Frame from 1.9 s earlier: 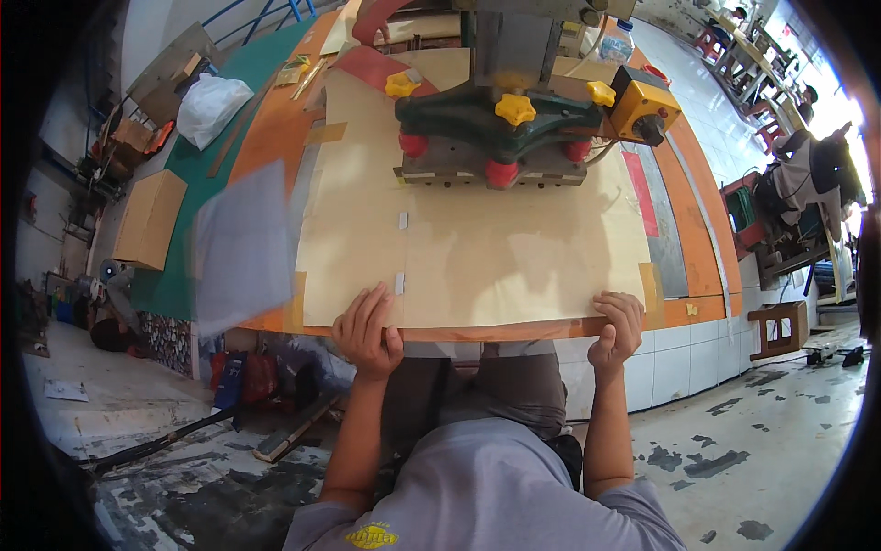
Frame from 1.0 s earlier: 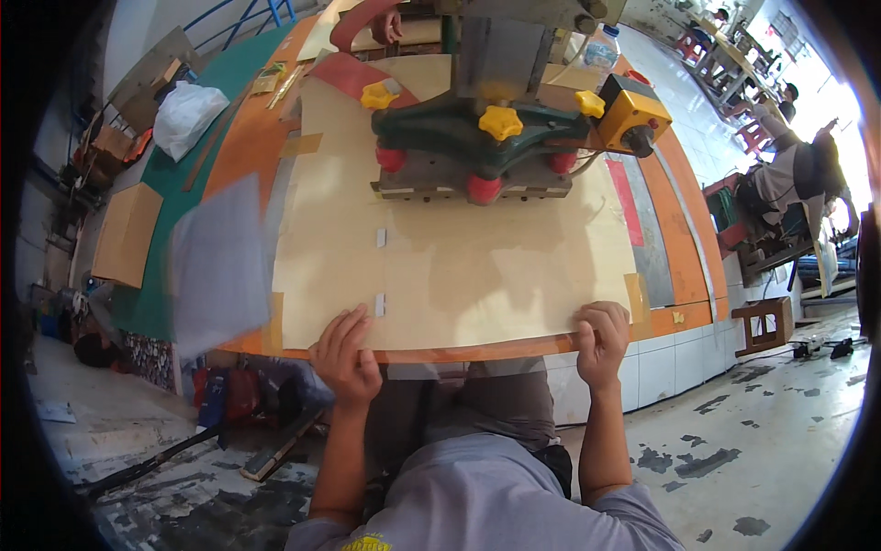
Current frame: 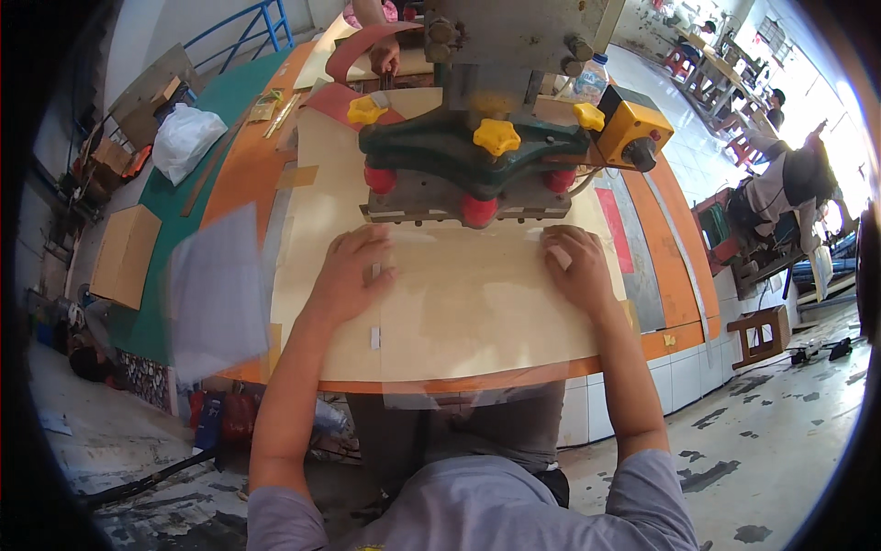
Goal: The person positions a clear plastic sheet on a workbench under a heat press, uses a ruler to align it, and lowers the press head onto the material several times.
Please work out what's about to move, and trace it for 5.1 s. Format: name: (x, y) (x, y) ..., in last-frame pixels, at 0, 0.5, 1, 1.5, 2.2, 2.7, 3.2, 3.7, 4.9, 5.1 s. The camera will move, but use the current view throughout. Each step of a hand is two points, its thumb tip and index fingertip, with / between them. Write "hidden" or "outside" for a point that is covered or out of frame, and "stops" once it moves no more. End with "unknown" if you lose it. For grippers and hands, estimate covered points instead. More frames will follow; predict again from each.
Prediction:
clear plastic sheet: (468, 317) (462, 315) (461, 306) (460, 306) (461, 308) (464, 308) (464, 308) (464, 308) (469, 303) (500, 316)
left hand: (387, 271)/(386, 243) (405, 284)/(402, 247) (402, 269)/(401, 231) (400, 271)/(399, 233) (408, 286)/(408, 263) (402, 289)/(402, 267) (341, 379)/(326, 350) stops
right hand: (543, 257)/(542, 240) (512, 275)/(518, 235) (512, 262)/(517, 223) (512, 262)/(517, 223) (530, 264)/(536, 254) (549, 279)/(565, 285) (600, 354)/(604, 326) (602, 357)/(603, 325) (518, 359)/(503, 338) (566, 366)/(553, 350)

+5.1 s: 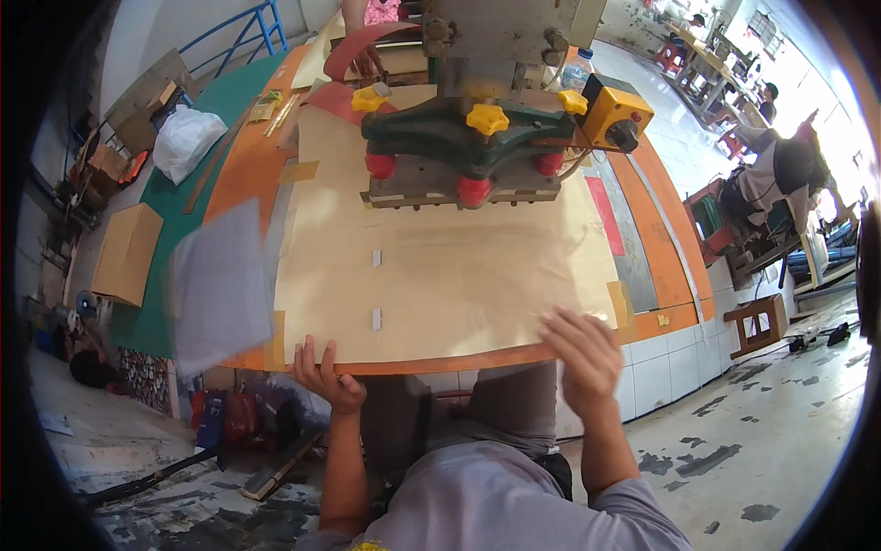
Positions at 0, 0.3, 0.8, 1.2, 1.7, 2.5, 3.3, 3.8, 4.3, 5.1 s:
clear plastic sheet: (498, 293) (675, 380) (617, 395) hidden hidden hidden hidden hidden hidden hidden
clear plastic sheet: hidden hidden hidden (221, 286) (222, 284) (460, 350) (465, 292) (463, 288) (464, 292) (465, 298)
left hand: (344, 370)/(329, 340) (338, 370)/(322, 339) (257, 338)/(248, 316) (241, 334)/(238, 328) (185, 297)/(186, 298) (455, 397)/(447, 354) (433, 346)/(427, 305) (434, 346)/(425, 302) unknown
right hand: (564, 341)/(550, 325) (733, 374)/(730, 364) (633, 408)/(631, 402) (548, 428)/(549, 417) (556, 391)/(558, 402) (567, 359)/(572, 338) (549, 311)/(546, 286) unknown

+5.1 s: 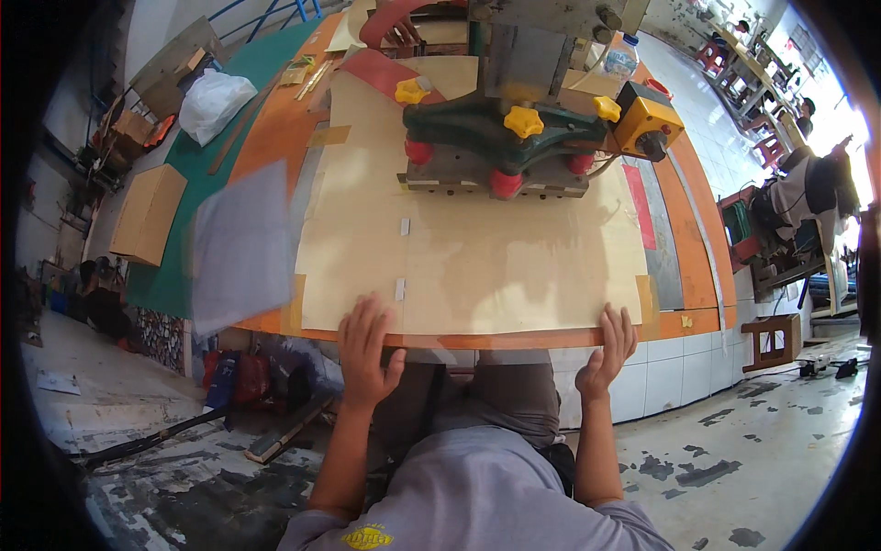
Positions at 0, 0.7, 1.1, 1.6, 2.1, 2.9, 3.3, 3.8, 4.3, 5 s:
left hand: (402, 345)/(388, 308) (391, 348)/(374, 317) (370, 270)/(366, 257) (407, 210)/(408, 184) (450, 261)/(441, 215) (448, 247)/(439, 201) (443, 262)/(441, 220) (438, 286)/(438, 248) (439, 283)/(438, 245) (373, 338)/(361, 305)
right hand: (597, 339)/(599, 307) (604, 343)/(605, 313) (584, 259)/(596, 229) (571, 221)/(570, 199) unknown

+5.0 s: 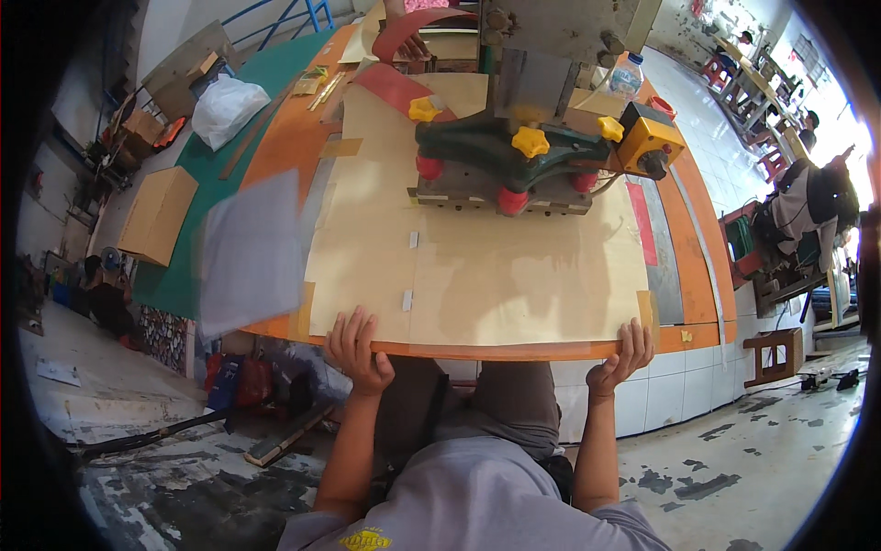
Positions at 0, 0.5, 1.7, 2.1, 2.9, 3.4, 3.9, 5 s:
clear plastic sheet: (498, 282) (498, 282) (654, 382) (636, 399) hidden hidden hidden hidden
clear plastic sheet: hidden hidden hidden hidden (387, 330) (492, 335) (491, 290) (497, 283)
left hand: (380, 346)/(370, 313) (380, 348)/(373, 315) (325, 328)/(314, 304) (287, 297)/(282, 278) (406, 360)/(402, 323) (517, 370)/(513, 321) (468, 353)/(459, 312) (422, 325)/(423, 289)
right hand: (616, 354)/(624, 322) (541, 352)/(557, 316) (722, 406)/(719, 386) (664, 415)/(661, 406) (584, 397)/(579, 404) (546, 352)/(556, 314) (541, 302)/(543, 267) (578, 318)/(581, 289)

